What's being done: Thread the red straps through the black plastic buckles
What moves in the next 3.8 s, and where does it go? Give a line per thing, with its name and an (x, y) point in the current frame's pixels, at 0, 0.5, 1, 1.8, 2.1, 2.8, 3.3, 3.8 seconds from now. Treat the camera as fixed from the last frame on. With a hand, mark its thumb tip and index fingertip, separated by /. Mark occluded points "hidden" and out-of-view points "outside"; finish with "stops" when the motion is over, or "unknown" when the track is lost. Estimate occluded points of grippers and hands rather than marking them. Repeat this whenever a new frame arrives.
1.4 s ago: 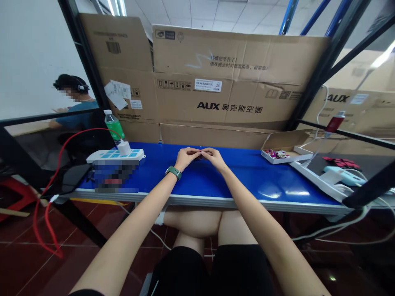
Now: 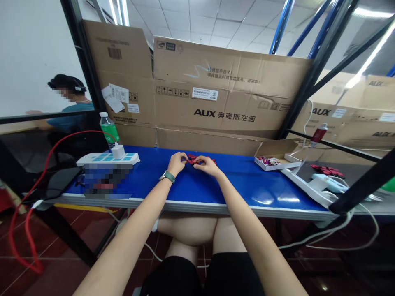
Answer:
red strap with black buckle: (192, 162) (227, 155) hidden hidden hidden hidden hidden hidden
left hand: (186, 161)/(188, 161) (193, 167)/(197, 162) (194, 166)/(198, 160) (192, 168)/(194, 161) (191, 167)/(198, 161) (182, 162)/(176, 157) (181, 162)/(177, 158) (184, 164)/(193, 159)
right hand: (194, 167)/(195, 164) (223, 155)/(224, 154) (204, 163)/(201, 159) (201, 160)/(206, 156) (204, 162)/(201, 158) (216, 163)/(223, 161) stops

